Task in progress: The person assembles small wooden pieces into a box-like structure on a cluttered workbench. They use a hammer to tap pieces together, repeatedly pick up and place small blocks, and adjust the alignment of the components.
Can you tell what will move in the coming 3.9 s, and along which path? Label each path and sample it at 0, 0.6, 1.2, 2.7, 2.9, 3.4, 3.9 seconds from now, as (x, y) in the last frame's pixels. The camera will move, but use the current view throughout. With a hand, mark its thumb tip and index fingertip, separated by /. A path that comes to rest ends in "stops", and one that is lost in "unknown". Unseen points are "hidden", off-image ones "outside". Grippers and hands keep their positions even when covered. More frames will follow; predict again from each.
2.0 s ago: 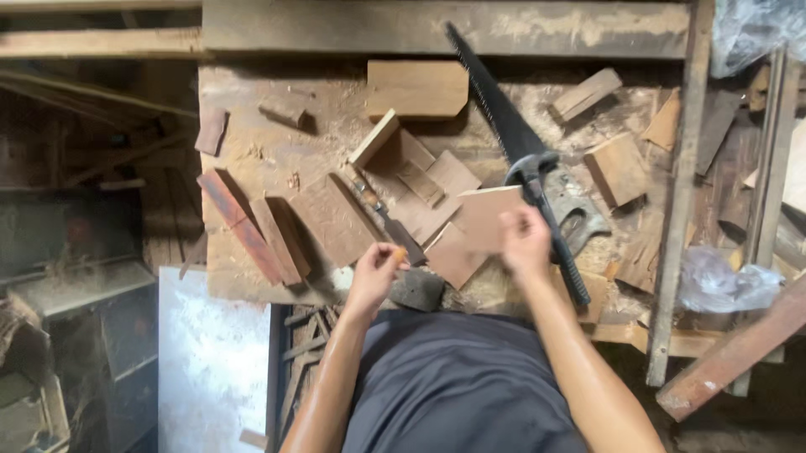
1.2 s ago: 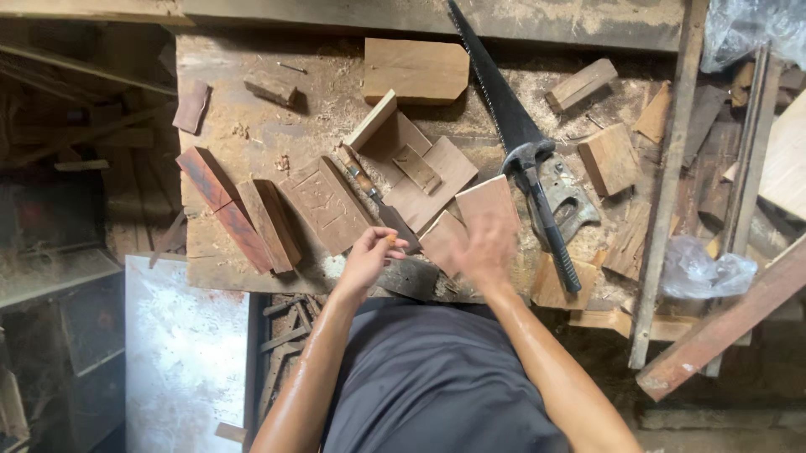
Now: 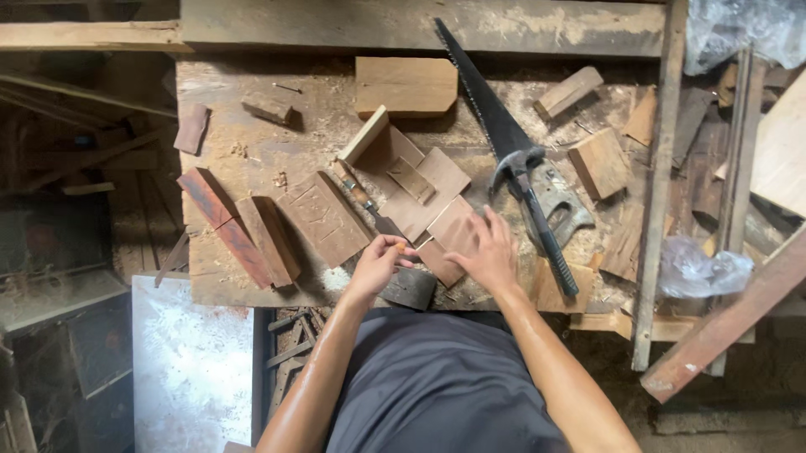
small orange pencil: (399, 249) (399, 254) hidden (525, 232) (536, 223) (562, 213) (572, 199)
left hand: (399, 248)/(407, 245) (397, 251)/(405, 248) (442, 274)/(440, 262) (532, 230)/(523, 222) (542, 221)/(535, 213) (570, 212)/(562, 208) (578, 197)/(574, 194)
right hand: (449, 259)/(472, 226) (454, 256)/(474, 232) (440, 260)/(440, 235) (591, 183)/(628, 165) (595, 189)/(635, 168) (601, 190)/(629, 181) (640, 150)/(670, 143)

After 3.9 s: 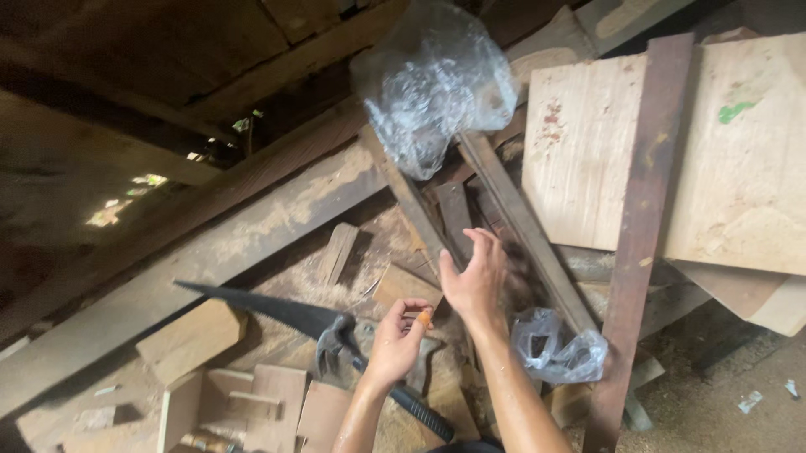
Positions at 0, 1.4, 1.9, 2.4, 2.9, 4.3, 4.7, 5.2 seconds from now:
light square wooden panel: (325, 411) (325, 411) (325, 411) (325, 411) (325, 411) (344, 392) (348, 369) (358, 381)
dark brown wooden strip with pale underside: hidden (459, 185) (461, 197) (451, 230) (369, 347) (326, 367) stops
small orange pencil: (424, 317) (428, 282) (430, 278) (417, 269) (349, 376) hidden (293, 435) (297, 428)
left hand: (426, 316)/(427, 306) (432, 275)/(435, 269) (433, 273)/(434, 264) (417, 268)/(424, 252) (343, 375)/(345, 366) (288, 445)/(296, 432) (290, 441)/(299, 429) (292, 433)/(301, 421)
right hand: (447, 252)/(470, 229) (437, 202)/(465, 198) (444, 216)/(465, 217) (468, 246)/(458, 240) (385, 371)/(382, 351) (360, 398)/(361, 353) (363, 368)/(360, 339) (327, 393)/(335, 354)

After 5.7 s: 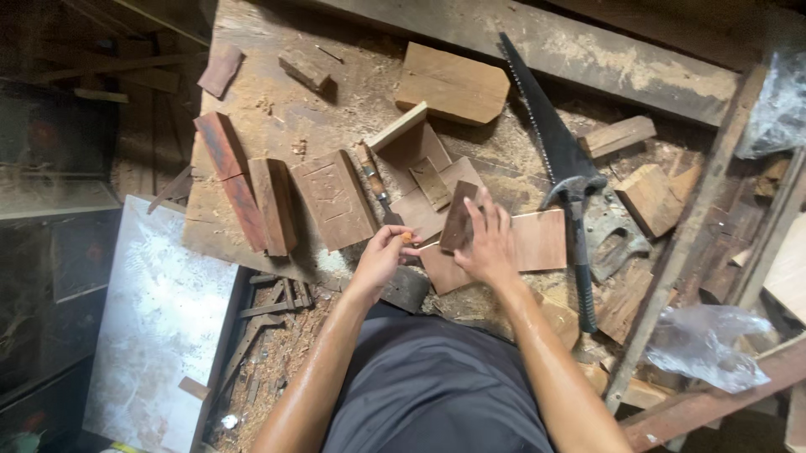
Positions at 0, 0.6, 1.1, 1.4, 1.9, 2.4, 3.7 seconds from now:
reddish square wooden panel: (446, 267) (446, 267) (442, 262) (463, 242) (466, 242) (469, 241) hidden
right hand: (457, 251)/(470, 199) (428, 251)/(482, 204) (423, 280)/(468, 233) (443, 265)/(478, 226) (436, 241)/(489, 200) (440, 251)/(501, 209) (432, 241)/(465, 211)

